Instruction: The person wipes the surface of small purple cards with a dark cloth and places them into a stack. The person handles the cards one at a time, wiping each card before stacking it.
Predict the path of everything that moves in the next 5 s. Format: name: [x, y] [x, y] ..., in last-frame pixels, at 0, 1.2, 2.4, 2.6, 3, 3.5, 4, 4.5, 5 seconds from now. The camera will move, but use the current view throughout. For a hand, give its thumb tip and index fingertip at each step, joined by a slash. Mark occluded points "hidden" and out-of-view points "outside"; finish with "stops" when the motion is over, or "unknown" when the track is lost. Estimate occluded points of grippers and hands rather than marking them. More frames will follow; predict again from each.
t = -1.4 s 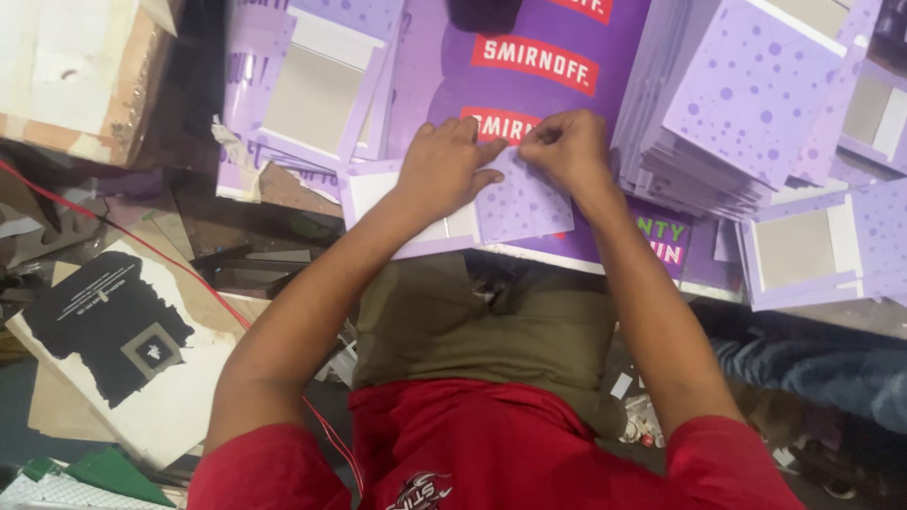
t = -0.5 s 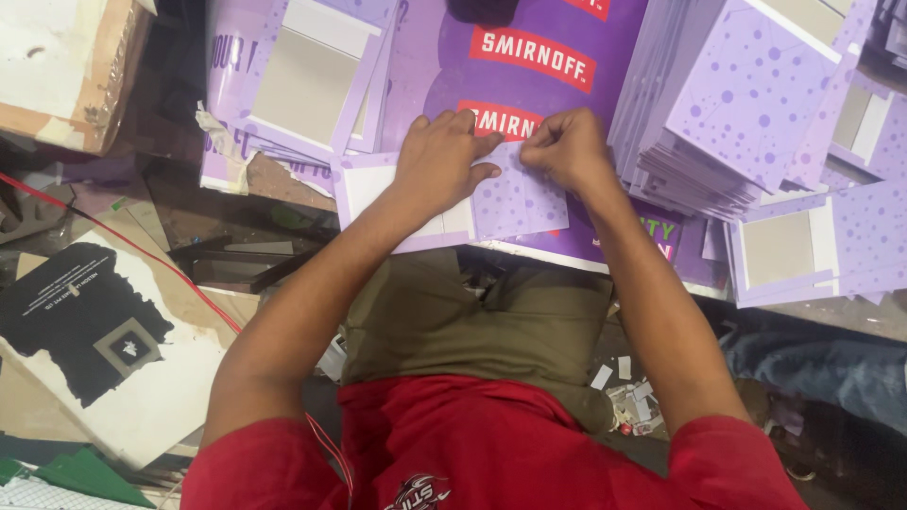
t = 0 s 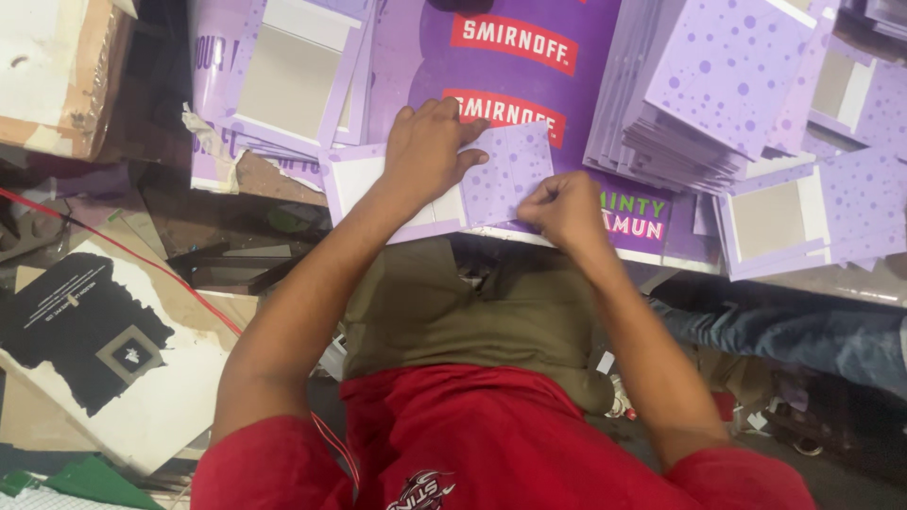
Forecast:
purple dotted card with white panel: [442, 181] [300, 11] stops
purple dotted card with grey panel: [737, 60] [737, 60] outside outside outside outside [746, 185] [765, 219] [747, 214]
left hand: [483, 160]/[485, 126] outside [603, 24]/[603, 17] [597, 31]/[603, 49] [651, 63]/outside [658, 170]/[620, 42] [580, 323]/[563, 175] [552, 336]/[546, 204] [525, 335]/[523, 229]
right hand: [522, 208]/[528, 206] [567, 236]/[572, 233] [673, 144]/[656, 126] [679, 137]/[669, 117] [667, 144]/[674, 137] [660, 173]/[672, 116] [636, 278]/[624, 185] [608, 303]/[607, 177] [588, 284]/[586, 189]

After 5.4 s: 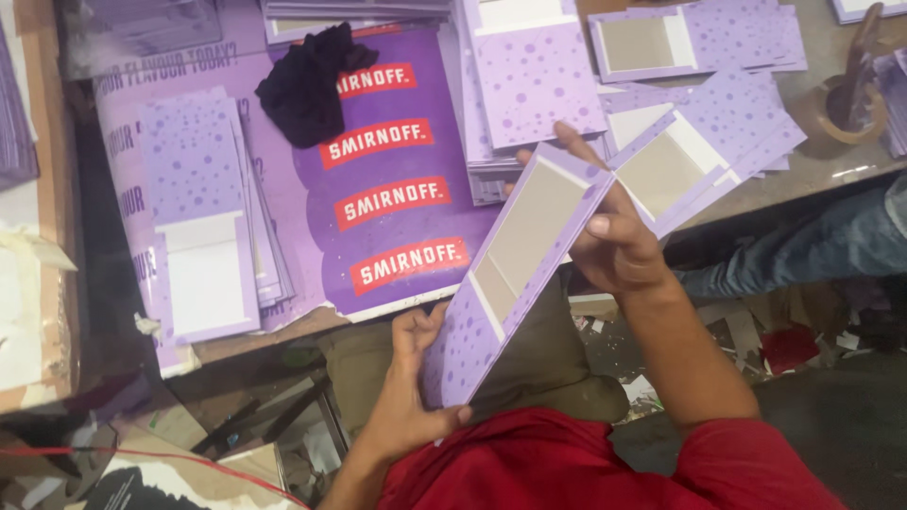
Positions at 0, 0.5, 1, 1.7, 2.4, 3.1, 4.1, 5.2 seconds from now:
black cloth: [309, 88] [309, 88] [309, 88] [309, 88] [309, 88] [308, 83] [342, 99] [411, 190]
purple dotted card with grey panel: [510, 276] [477, 345] [458, 354] [337, 370] [364, 345] [427, 208] [410, 202] [395, 187]
pinkish purple dotted card with white panel: hidden hidden hidden [627, 256] [533, 61] stops
left hand: [469, 408]/[433, 321] [506, 323]/[478, 279] [473, 308]/[452, 284] [109, 439]/[177, 394] [167, 285]/[212, 294] [294, 104]/[265, 79] [390, 107]/[379, 95] [444, 192]/[427, 181]
right hand: [588, 228]/[556, 132] [490, 311]/[437, 212] [481, 317]/[428, 246] [775, 169]/[648, 102] outside [492, 266]/[472, 260] [468, 253]/[455, 252] [439, 284]/[425, 255]

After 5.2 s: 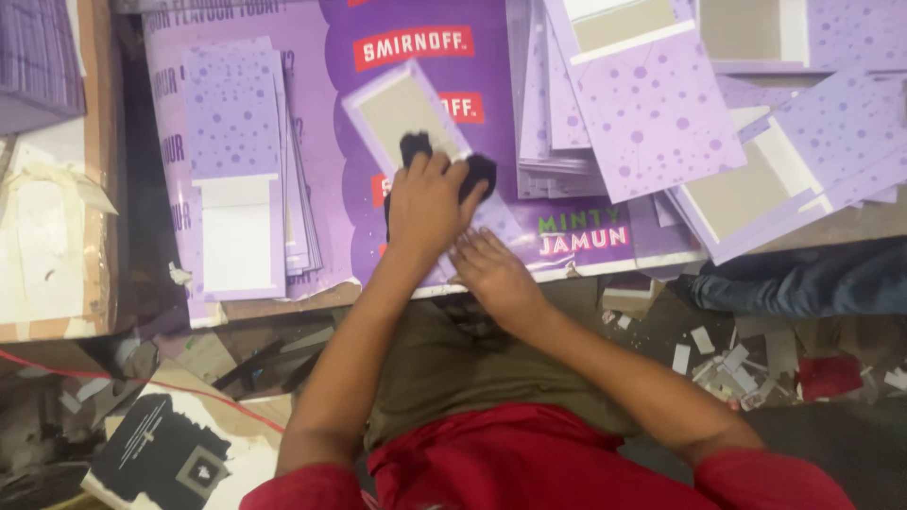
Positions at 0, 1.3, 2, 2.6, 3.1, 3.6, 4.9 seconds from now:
black cloth: [446, 173] [415, 281] [334, 62] stops
purple dotted card with grey panel: [429, 167] [430, 165] [439, 174] [427, 295] [389, 266] [390, 262] [395, 256]
left hand: [482, 181]/[464, 165] [426, 237]/[425, 243] [427, 264]/[461, 195] [429, 270]/[417, 233] [410, 229]/[385, 202] [406, 226]/[387, 202] [424, 291]/[393, 215]
right hand: [464, 276]/[453, 244] [440, 284]/[475, 242] [453, 268]/[484, 195] [516, 290]/[520, 255] [448, 229]/[459, 199] [448, 237]/[461, 194] [434, 211]/[447, 174]

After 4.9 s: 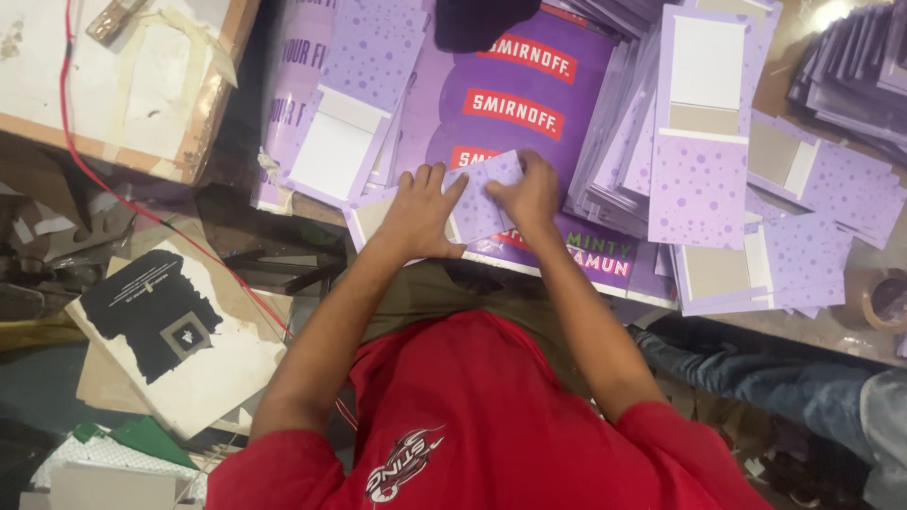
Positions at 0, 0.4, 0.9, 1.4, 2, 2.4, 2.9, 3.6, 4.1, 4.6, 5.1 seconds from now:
purple dotted card with grey panel: [442, 210] [445, 211] [444, 202] [452, 210] [455, 210] [458, 207] [470, 188] [366, 61] [385, 80] stops
pinkish purple dotted card with white panel: [701, 130] [701, 130] [701, 130] [701, 130] [701, 130] [701, 130] [701, 130] [701, 130] [701, 130] [691, 107] [524, 140]
left hand: [458, 250]/[461, 175] [460, 254]/[460, 176] [462, 241]/[445, 160] [454, 210]/[418, 182] [448, 201]/[421, 184] [451, 198]/[420, 182] [435, 185]/[433, 171] [342, 61]/[315, 28] [605, 142]/[574, 120] [658, 101]/[649, 78] [471, 18]/[473, 8]
right hand: [490, 186]/[514, 160] [499, 213]/[526, 176] [470, 207]/[474, 180] [447, 179]/[465, 170] [455, 200]/[472, 194] [482, 232]/[500, 233] [481, 199]/[487, 179] [459, 170]/[453, 163] [692, 221]/[755, 208] [709, 220]/[746, 207] [548, 237]/[542, 225]

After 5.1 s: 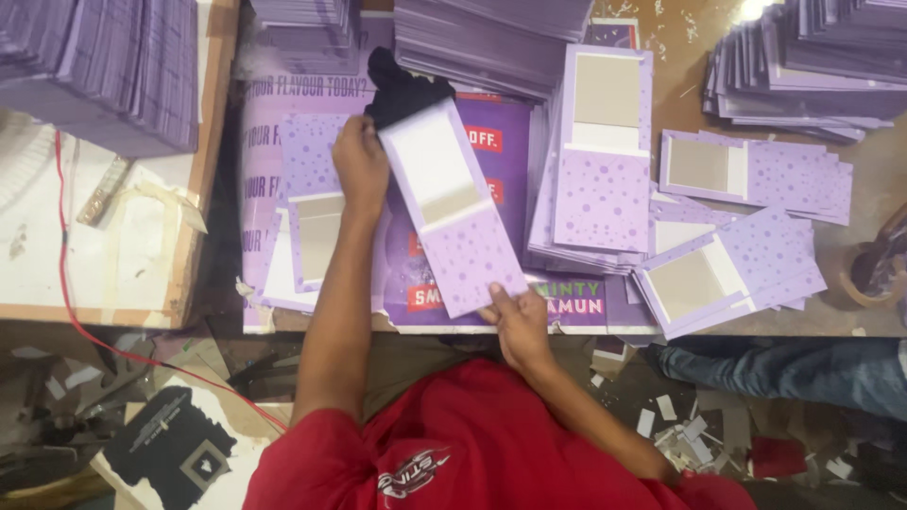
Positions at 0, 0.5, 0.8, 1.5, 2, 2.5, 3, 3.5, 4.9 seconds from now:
black cloth: [404, 85] [468, 163] [490, 187] [477, 246] [420, 353] [441, 141] [486, 282] [402, 334] [468, 248]
pinkish purple dotted card with white panel: [452, 210] [463, 229] [451, 208] [423, 216] [429, 230] [453, 224] [439, 206] [437, 212] [436, 223]
left hand: [374, 124]/[375, 115] [479, 187]/[470, 170] [506, 231]/[503, 210] [486, 273]/[488, 253] [404, 354]/[418, 348] [452, 179]/[448, 161] [481, 278]/[482, 284] [396, 280]/[405, 324] [484, 249]/[474, 246]
right hand: [498, 290]/[493, 279] [497, 284]/[494, 295] [494, 279]/[495, 287] [496, 271]/[488, 272] [496, 301]/[489, 280] [451, 299]/[473, 273] [475, 285]/[513, 239] [448, 312]/[481, 247] [457, 340]/[495, 272]

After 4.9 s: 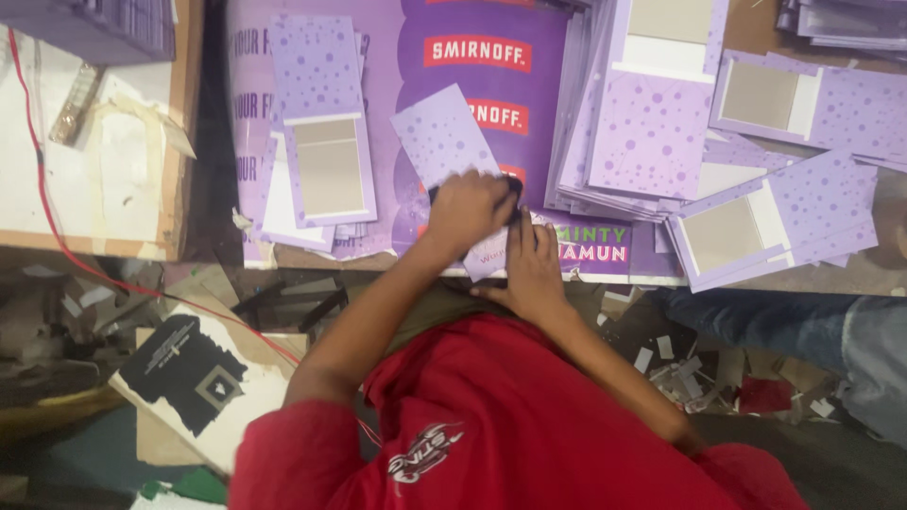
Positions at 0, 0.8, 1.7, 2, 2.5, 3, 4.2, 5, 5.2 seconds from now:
black cloth: [489, 195] [465, 276] [409, 261] [404, 259] [400, 259] [390, 251] [389, 244] [488, 261] [477, 248]
pinkish purple dotted card with white panel: [456, 167] [460, 174] [443, 147] [444, 146] [440, 151] [432, 153] stops
pinkish purple dotted card with grey panel: [659, 82] [659, 82] [671, 80] [691, 85] [699, 76] [534, 128] [550, 290] [501, 215] [495, 212]
left hand: [507, 198]/[497, 194] [448, 249]/[443, 266] [480, 220]/[452, 211] [476, 221]/[448, 211] [471, 217]/[445, 207] [370, 237]/[367, 233] [486, 268]/[475, 251] [512, 257]/[505, 217] [486, 231]/[481, 203]
right hand: [473, 293]/[518, 223] [482, 292]/[519, 212] [667, 157]/[693, 148] [692, 163]/[700, 155] [720, 148]/[750, 135] [600, 215]/[603, 189] [581, 270]/[575, 235] [513, 250]/[505, 236] [511, 277]/[516, 230]

